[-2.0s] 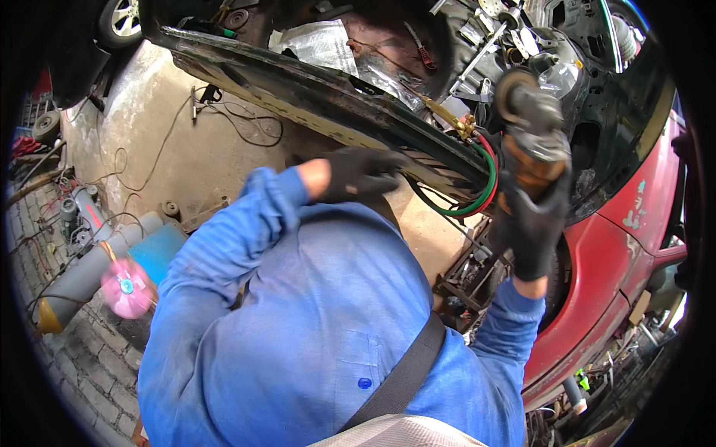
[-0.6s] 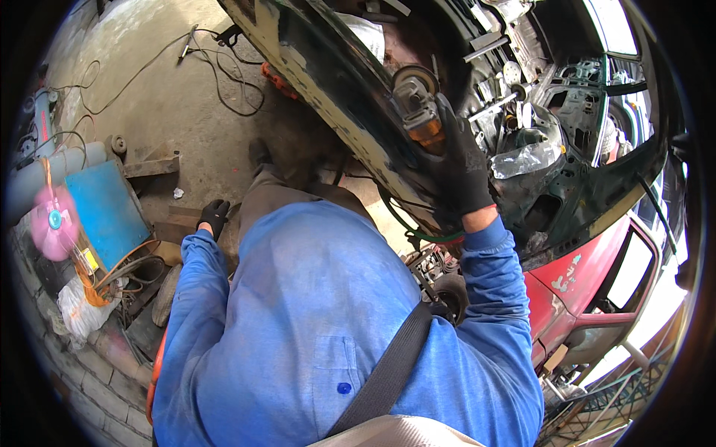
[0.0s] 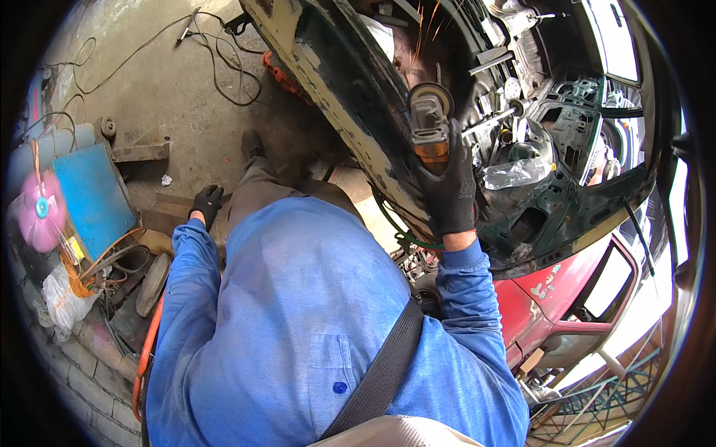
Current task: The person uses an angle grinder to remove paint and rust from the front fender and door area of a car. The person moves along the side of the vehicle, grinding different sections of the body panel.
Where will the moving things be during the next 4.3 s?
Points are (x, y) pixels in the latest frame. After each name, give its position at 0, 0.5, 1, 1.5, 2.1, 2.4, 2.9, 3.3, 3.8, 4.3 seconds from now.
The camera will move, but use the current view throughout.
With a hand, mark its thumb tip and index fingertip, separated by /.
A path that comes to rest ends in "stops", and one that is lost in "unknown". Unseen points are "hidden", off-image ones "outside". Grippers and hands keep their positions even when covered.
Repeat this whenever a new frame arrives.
orange and grey angle grinder: (431, 143) (425, 137) (440, 155) (434, 149) (443, 140) (444, 138) (454, 156) (460, 139) (456, 153) (466, 147)
left hand: (219, 188)/(218, 186) (210, 188)/(209, 186) (211, 183)/(209, 181) (208, 180)/(205, 178) (207, 177)/(205, 176) (209, 170)/(206, 169) (211, 166)/(208, 165) (220, 165)/(217, 165) (207, 165)/(205, 166) (210, 149)/(207, 149)
right hand: (411, 159)/(453, 118) (409, 151)/(447, 110) (415, 169)/(464, 134) (411, 161)/(458, 128) (420, 154)/(459, 123) (423, 149)/(458, 119) (436, 173)/(473, 136) (446, 159)/(477, 126) (447, 140)/(448, 136) (453, 151)/(472, 143)

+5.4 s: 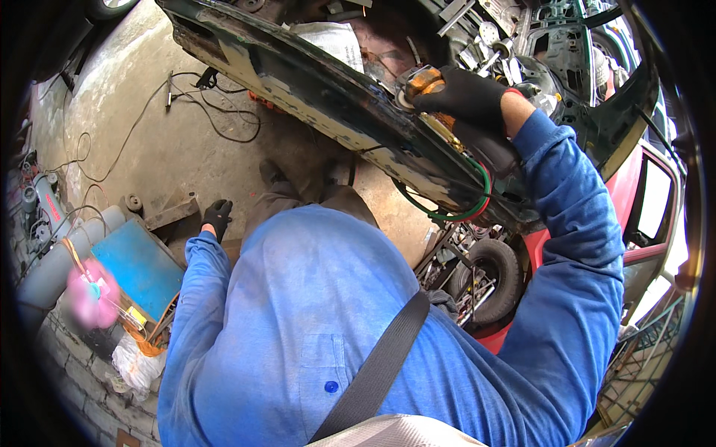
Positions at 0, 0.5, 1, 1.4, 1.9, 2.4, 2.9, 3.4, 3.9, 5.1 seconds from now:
orange and grey angle grinder: (431, 89) (438, 115) (422, 125) (437, 177) (380, 159) (442, 190) (421, 148) (398, 119) (387, 131) (372, 171)
left hand: (229, 202)/(228, 202) (229, 204)/(228, 204) (237, 197)/(235, 195) (224, 197)/(220, 196) (176, 118)/(176, 115) (200, 41)/(204, 20) outside outside outside (364, 179)/(357, 199)
right hand: (416, 107)/(423, 94) (427, 139)/(449, 95) (415, 150)/(436, 98) (412, 183)/(459, 156) (353, 163)/(409, 145) (448, 182)/(440, 160) (405, 130)/(423, 113) (392, 82)/(402, 96) (381, 100)/(406, 105) (343, 181)/(399, 173)

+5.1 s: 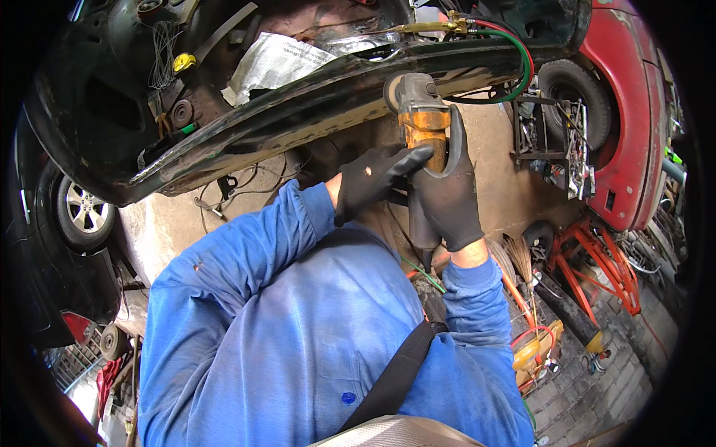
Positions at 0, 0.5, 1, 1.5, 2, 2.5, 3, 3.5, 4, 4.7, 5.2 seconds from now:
orange and grey angle grinder: (423, 132) (426, 121) (424, 124) (416, 129) (422, 128) (381, 134) (369, 142) (396, 131) (416, 123) (399, 121) (403, 143)
left hand: (425, 150)/(433, 162) (415, 158)/(432, 148) (416, 175)/(430, 147) (418, 163)/(418, 154) (426, 153)/(417, 155) (385, 161)/(373, 163) (363, 174)/(353, 171) (383, 165)/(376, 150) (406, 151)/(401, 154) (394, 151)/(398, 169) (401, 193)/(392, 150)
right hand: (411, 166)/(444, 111) (411, 151)/(452, 102) (399, 160)/(449, 110) (396, 166)/(442, 117) (406, 152)/(456, 115) (357, 158)/(412, 120) (342, 159)/(391, 132) (371, 139)/(401, 123) (389, 129)/(445, 113) (373, 135)/(432, 104) (403, 130)/(431, 118)

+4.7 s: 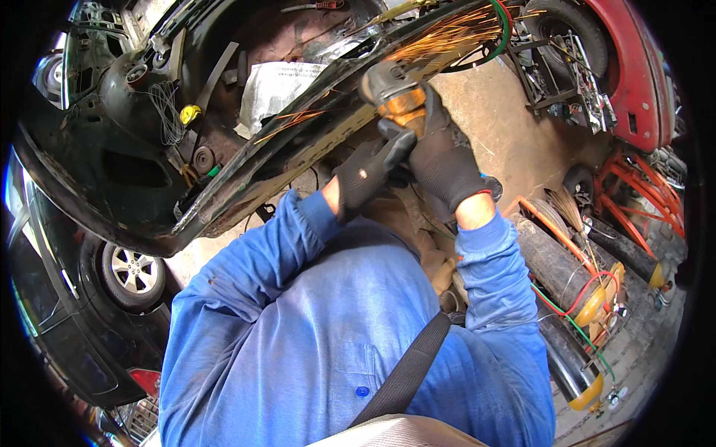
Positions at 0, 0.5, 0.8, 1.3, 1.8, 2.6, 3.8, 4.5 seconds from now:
orange and grey angle grinder: (403, 105) (413, 124) (419, 120) (360, 133) (348, 130) (387, 97) (349, 147) (384, 104)
left hand: (406, 134)/(418, 150) (424, 171)/(407, 134) (415, 195)/(387, 117) (345, 195)/(331, 131) (333, 192)/(316, 131) (363, 162)/(349, 102) (345, 204)/(320, 148) (371, 163)/(354, 99)
right hand: (383, 125)/(428, 79) (408, 111)/(432, 93) (445, 111)/(423, 98) (398, 103)/(362, 106) (382, 100)/(344, 113) (428, 81)/(391, 77) (377, 114)/(347, 125) (410, 93)/(386, 85)

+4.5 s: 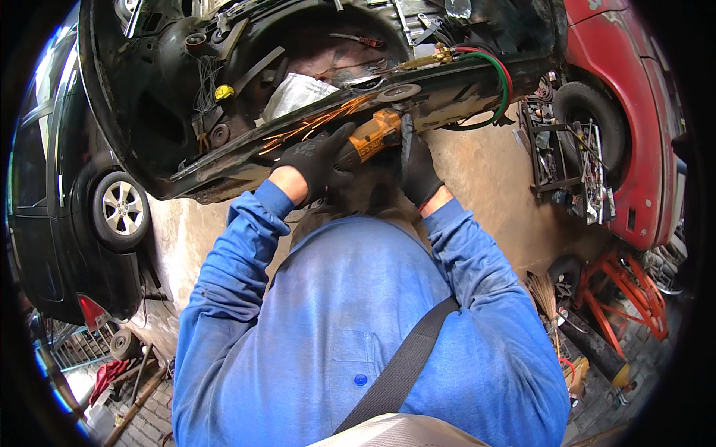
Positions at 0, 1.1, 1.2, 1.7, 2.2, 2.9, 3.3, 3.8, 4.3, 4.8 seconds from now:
orange and grey angle grinder: (374, 133) (339, 151) (337, 151) (344, 151) (416, 128) (381, 140) (397, 132) (410, 126) (372, 137) (399, 120)
left hand: (346, 178)/(350, 122) (314, 196)/(316, 143) (311, 196)/(313, 143) (332, 202)/(316, 142) (358, 200)/(347, 150) (277, 242)/(267, 231) (276, 238)/(267, 226) (278, 245)/(268, 236) (283, 262)/(275, 255) (261, 272)/(256, 268)
right hand: (399, 131)/(384, 120) (371, 135)/(348, 134) (367, 134)/(343, 135) (361, 150)/(356, 135) (385, 153)/(391, 137) (356, 159)/(380, 139) (370, 146)/(392, 133) (388, 143)/(412, 127) (352, 157)/(380, 137) (382, 142)/(404, 109)

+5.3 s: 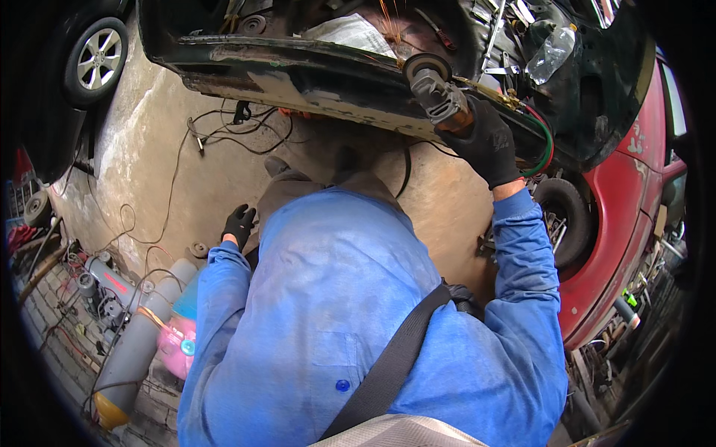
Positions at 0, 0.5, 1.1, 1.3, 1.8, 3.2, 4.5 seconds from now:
orange and grey angle grinder: (450, 112) (454, 108) (431, 100) (421, 92) (466, 111) (370, 40) (404, 41)
left hand: (252, 210)/(246, 205) (265, 218)/(259, 213) (270, 213)/(264, 209) (271, 213)/(264, 209) (267, 211)/(260, 206) (297, 154)/(290, 135) (425, 58)/(427, 64)
right hand: (441, 131)/(462, 96) (445, 127)/(465, 87) (427, 125)/(444, 82) (413, 116)/(432, 72) (450, 130)/(475, 97) (360, 78)/(366, 27) (435, 86)/(420, 66)

